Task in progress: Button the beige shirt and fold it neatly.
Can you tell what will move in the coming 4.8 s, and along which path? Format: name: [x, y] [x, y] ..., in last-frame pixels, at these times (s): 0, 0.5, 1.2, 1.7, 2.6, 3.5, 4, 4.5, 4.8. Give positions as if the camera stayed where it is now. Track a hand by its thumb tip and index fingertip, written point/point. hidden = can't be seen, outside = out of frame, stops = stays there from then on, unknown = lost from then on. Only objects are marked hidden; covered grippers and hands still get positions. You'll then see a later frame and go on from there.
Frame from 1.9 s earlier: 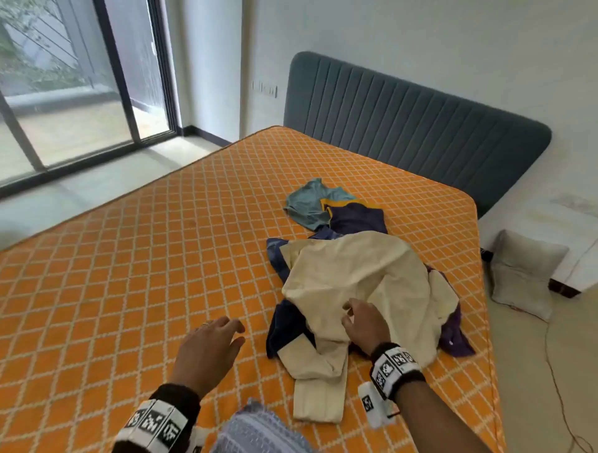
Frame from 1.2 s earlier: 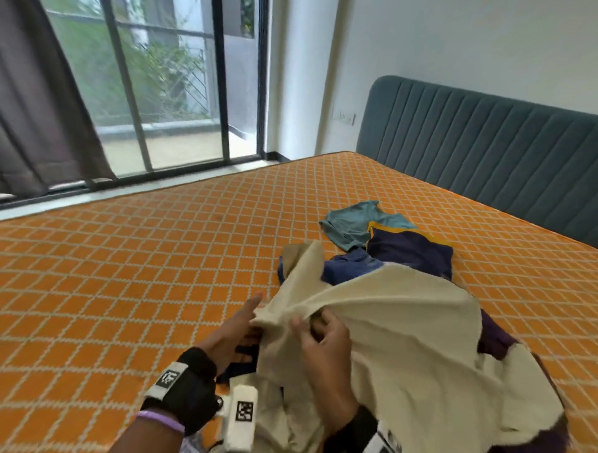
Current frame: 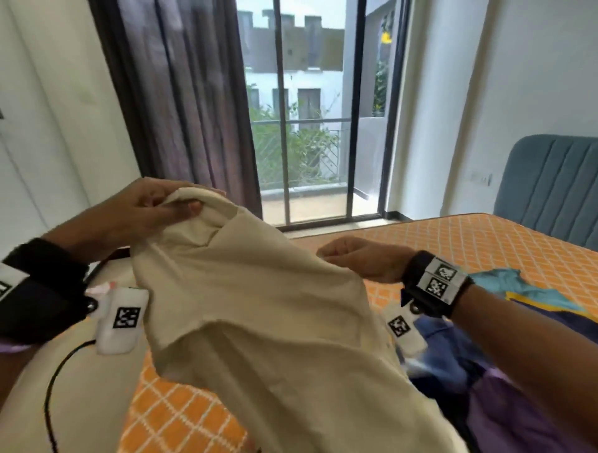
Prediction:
beige shirt: [280, 336] [177, 239] [217, 366] [236, 369] [237, 370] [196, 348] [157, 300] [228, 269] [217, 156]
left hand: [201, 208]/[220, 202] [69, 132]/[80, 139] [250, 399]/[244, 395] [233, 408]/[226, 400] [137, 390]/[133, 388] [61, 340]/[65, 335] outside [109, 185]/[116, 185] [63, 56]/[62, 52]
right hand: [318, 265]/[315, 276] [219, 88]/[220, 79] outside/[354, 440] [367, 351]/[370, 357] [320, 346]/[326, 361] [317, 309]/[334, 312] [374, 165]/[374, 165] [324, 176]/[326, 174] [342, 67]/[334, 63]

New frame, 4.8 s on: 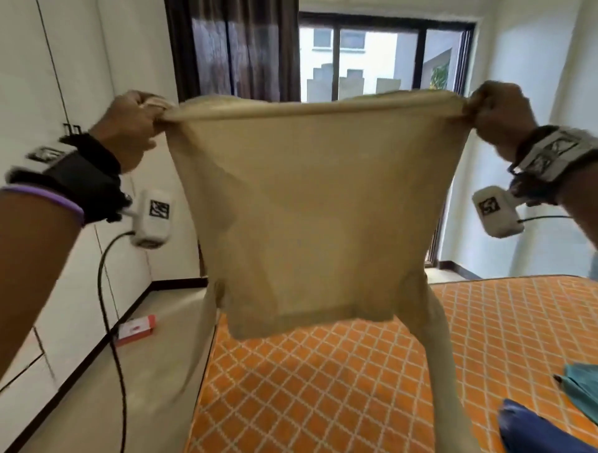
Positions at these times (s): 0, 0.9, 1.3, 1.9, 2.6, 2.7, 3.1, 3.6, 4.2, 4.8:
beige shirt: [318, 219] outside outside outside outside outside outside outside outside outside
left hand: [166, 108]/[168, 105] outside outside outside outside outside outside outside outside outside
right hand: [474, 118]/[461, 113] outside outside outside outside outside outside outside outside outside

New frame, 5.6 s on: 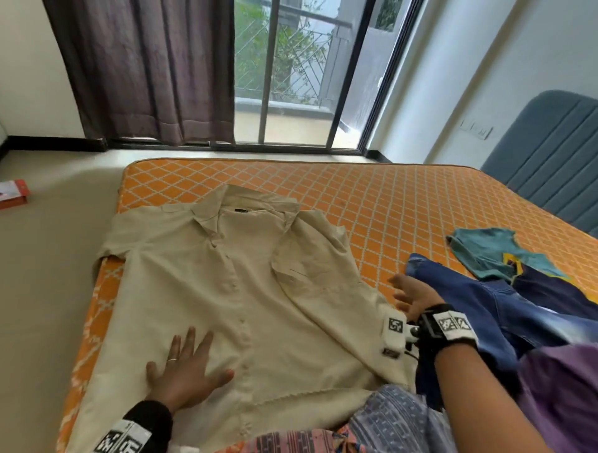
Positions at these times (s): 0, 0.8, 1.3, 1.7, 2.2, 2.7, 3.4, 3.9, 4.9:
beige shirt: [257, 322] [251, 324] [249, 323] [249, 323] [253, 373] outside [242, 387] [241, 383] [242, 392]
left hand: [235, 368]/[208, 329] [209, 354]/[213, 343] [137, 337]/[109, 343] [132, 351]/[117, 360] [21, 428]/outside outside [184, 321]/[180, 305] [162, 295]/[176, 291] [167, 317]/[162, 299]
right hand: [381, 287]/[386, 286] [287, 448]/[264, 449] [347, 317]/[363, 315] [352, 318]/[357, 312] [427, 351]/[410, 348] outside/[489, 448] [276, 294]/[276, 274] [284, 282]/[282, 271] [291, 275]/[292, 276]

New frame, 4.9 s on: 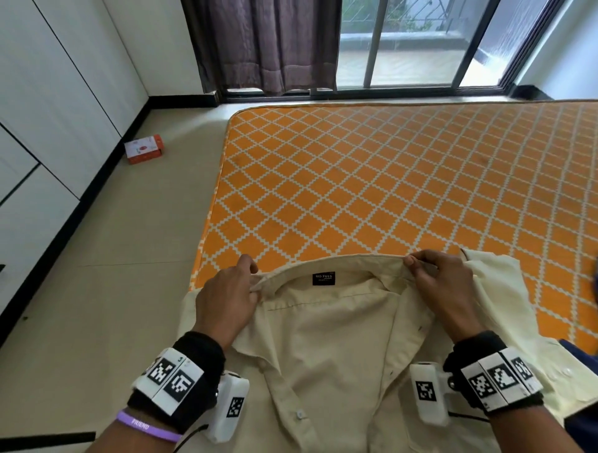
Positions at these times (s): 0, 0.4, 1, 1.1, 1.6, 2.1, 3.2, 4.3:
beige shirt: [336, 388] [333, 391] [346, 384] [344, 382] [339, 350] [339, 347] [343, 419] [343, 390]
left hand: [260, 285]/[256, 265] [259, 273]/[251, 272] [222, 307]/[216, 280] [222, 302]/[214, 283] [211, 237]/[208, 239] [304, 360]/[298, 305] [167, 422]/[152, 371] [185, 339]/[155, 321]
right hand: [408, 256]/[408, 258] [385, 273]/[382, 265] [453, 274]/[453, 256] [439, 284]/[440, 275] [468, 216]/[468, 224] [393, 341]/[392, 309] [332, 396]/[342, 407] [475, 307]/[481, 300]

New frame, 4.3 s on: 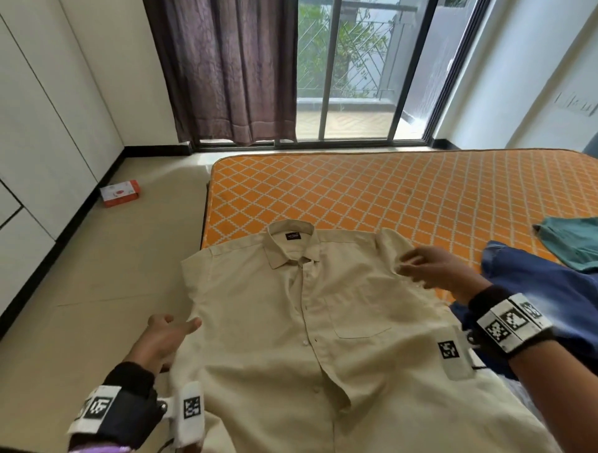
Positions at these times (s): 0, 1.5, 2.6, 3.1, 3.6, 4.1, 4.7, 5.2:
beige shirt: [322, 350] [312, 338] [313, 365] [319, 383] [317, 373] [314, 351] [316, 345] [320, 358]
left hand: [201, 322]/[171, 317] [267, 348]/[260, 304] [203, 362]/[190, 363] [198, 431]/[179, 412] [225, 362]/[224, 319] [212, 366]/[190, 319] [203, 334]/[170, 320] [196, 346]/[186, 342]
right hand: [396, 270]/[400, 267] [286, 311]/[300, 308] [303, 329]/[316, 336] [305, 383]/[324, 384] [229, 372]/[240, 333] [246, 347]/[260, 313] [407, 282]/[416, 291] [426, 293]/[434, 307]

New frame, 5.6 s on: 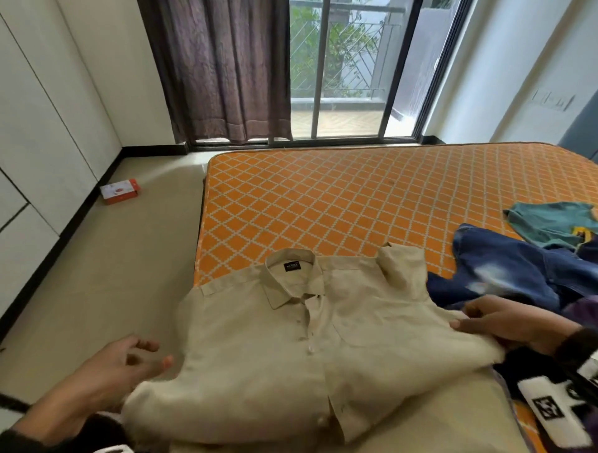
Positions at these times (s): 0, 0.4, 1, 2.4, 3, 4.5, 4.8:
beige shirt: [318, 369] [323, 373] [314, 346] stops
left hand: [185, 360]/[164, 352] [279, 281]/[284, 282] [300, 293]/[300, 288] [296, 281]/[293, 271] [293, 281]/[296, 270] [293, 276]/[294, 262] [258, 263]/[247, 249]
right hand: [446, 325]/[466, 331] [340, 234]/[341, 238] [303, 290]/[300, 290] [298, 288]/[307, 273] [300, 286]/[311, 274] [301, 286]/[314, 276] [326, 262]/[336, 256]

